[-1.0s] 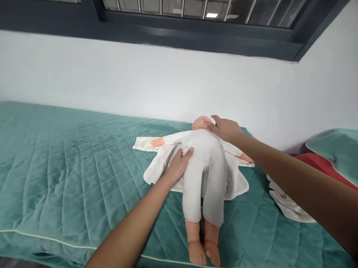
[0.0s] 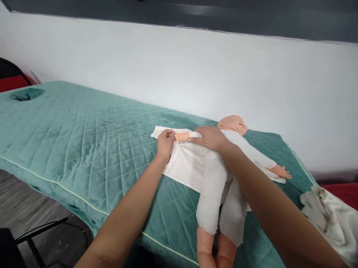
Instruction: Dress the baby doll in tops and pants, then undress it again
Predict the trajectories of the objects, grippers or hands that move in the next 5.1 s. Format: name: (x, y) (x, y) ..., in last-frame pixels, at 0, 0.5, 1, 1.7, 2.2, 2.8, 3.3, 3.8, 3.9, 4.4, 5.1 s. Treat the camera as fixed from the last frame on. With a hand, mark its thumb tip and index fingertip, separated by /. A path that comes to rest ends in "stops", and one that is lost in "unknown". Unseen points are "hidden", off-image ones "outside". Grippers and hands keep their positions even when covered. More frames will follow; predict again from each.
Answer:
baby doll: (228, 160) (230, 158) (225, 155) (225, 155) (212, 151) (211, 152) (210, 153) (209, 153) (209, 153) (213, 155) (215, 158)
white patterned baby top: (196, 162) (199, 164) (203, 159) (211, 158) (222, 164) (229, 167) (214, 155) (210, 152) (211, 152) (213, 154) (221, 162)
left hand: (177, 136)/(175, 133) (190, 140)/(188, 141) (180, 141)/(178, 141) (200, 131)/(199, 135) (212, 121)/(210, 126) (228, 128)/(225, 133) (181, 155)/(187, 142) (183, 156)/(183, 157) (185, 163)/(184, 166) (203, 170)/(206, 171) (234, 146)/(233, 139)
right hand: (189, 137)/(196, 138) (190, 138)/(193, 137) (253, 136)/(249, 133) (246, 147)/(246, 148) (227, 148)/(227, 139) (228, 149)/(228, 139) (226, 150)/(227, 140) (227, 150)/(227, 140) (227, 150)/(227, 140) (228, 150)/(227, 140) (270, 149)/(265, 148)

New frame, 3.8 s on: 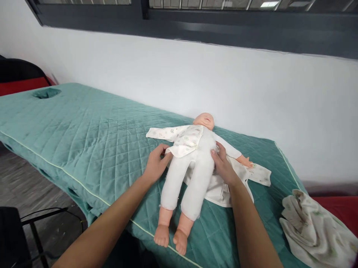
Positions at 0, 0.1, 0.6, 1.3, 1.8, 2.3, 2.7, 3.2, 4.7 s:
baby doll: (196, 151) (196, 151) (199, 152) (200, 156) (195, 149) (194, 145) (192, 148) (193, 150) (192, 158)
white patterned baby top: (197, 150) (197, 151) (199, 152) (210, 162) (208, 160) (211, 162) (208, 154) hidden (192, 149)
left hand: (171, 152)/(171, 153) (171, 158)/(171, 161) (185, 164)/(189, 166) (217, 145)/(218, 139) (239, 157)/(240, 154) (232, 151)/(237, 149) (228, 158)/(229, 160) (223, 154)/(222, 150) (164, 158)/(168, 156)
right hand: (212, 149)/(216, 141) (212, 149)/(216, 141) (212, 148)/(215, 141) (253, 151)/(251, 150) (265, 169)/(263, 161) (243, 159)/(249, 164) (278, 154)/(281, 165) unknown

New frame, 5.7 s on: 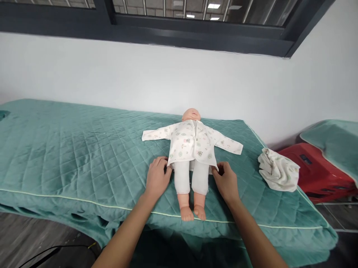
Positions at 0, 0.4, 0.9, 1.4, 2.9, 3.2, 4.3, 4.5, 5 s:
baby doll: (192, 149) (192, 149) (193, 145) (193, 137) stops
white patterned baby top: (192, 143) (192, 143) (193, 141) (194, 135) (193, 138) (192, 135) stops
left hand: (169, 164)/(170, 166) (165, 159)/(167, 155) (179, 128)/(186, 130) (165, 120)/(169, 120) (138, 121)/(135, 121) (166, 126)/(165, 122) (169, 137)/(169, 139) (163, 138)/(160, 139) (160, 142)/(155, 138)
right hand: (212, 165)/(215, 168) (225, 158)/(222, 155) (211, 130)/(203, 131) (216, 126)/(208, 126) (237, 134)/(241, 128) (219, 132)/(224, 125) (216, 142)/(216, 148) (222, 142)/(223, 149) (223, 149)/(230, 146)

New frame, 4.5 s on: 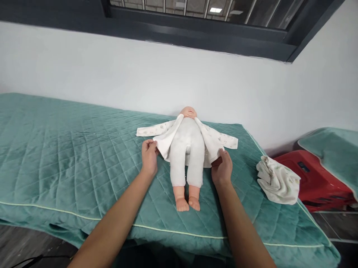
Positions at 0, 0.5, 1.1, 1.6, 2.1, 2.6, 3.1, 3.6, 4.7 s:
white patterned baby pants: (278, 180) (278, 180) (272, 176) (214, 181) (152, 186) hidden (159, 212) (161, 227) (185, 169)
left hand: (157, 142)/(154, 142) (154, 145)/(149, 141) (167, 169)/(170, 163) (197, 166)/(201, 148) unknown
right hand: (220, 149)/(221, 156) (221, 156)/(228, 152) (272, 177)/(278, 174) (228, 177)/(213, 156) unknown

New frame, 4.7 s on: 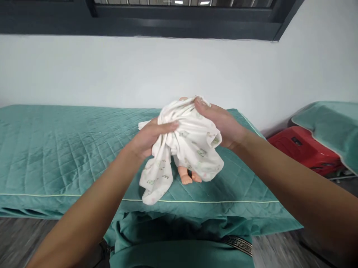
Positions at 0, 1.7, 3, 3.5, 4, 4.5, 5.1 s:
white patterned baby pants: (185, 145) (190, 186) (189, 162) (185, 152) (179, 154) (181, 154) (178, 154)
left hand: (183, 125)/(188, 119) (198, 171)/(195, 170) (191, 155)/(201, 143) (187, 135)/(191, 128) (181, 135)/(182, 135) (184, 143)/(182, 142) (179, 134)/(179, 138)
right hand: (193, 102)/(178, 114) (202, 172)/(204, 174) (210, 148)/(205, 146) (206, 135)/(206, 136) (180, 142)/(184, 142) (186, 132)/(190, 132) (182, 135)/(181, 136)

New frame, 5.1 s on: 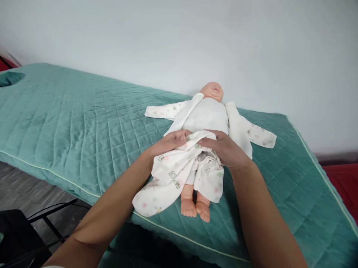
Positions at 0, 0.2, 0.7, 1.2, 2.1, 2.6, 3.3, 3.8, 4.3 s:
white patterned baby pants: (182, 167) (185, 168) (185, 171) (194, 170) (212, 209) (207, 212) (195, 210) (190, 206) (194, 210)
left hand: (191, 139)/(190, 142) (194, 159)/(198, 147) (192, 144)/(191, 140) (197, 158)/(197, 147) (199, 201)/(195, 210) (190, 225)/(185, 227) (176, 213)/(173, 218) (166, 204)/(162, 202) (172, 208)/(169, 209)
right hand: (196, 141)/(194, 141) (202, 138)/(205, 137) (189, 158)/(183, 148) (196, 146)/(194, 144) (197, 170)/(197, 166) (202, 176)/(198, 175) (201, 177)/(193, 177) (199, 177)/(192, 176) (200, 179)/(197, 177)

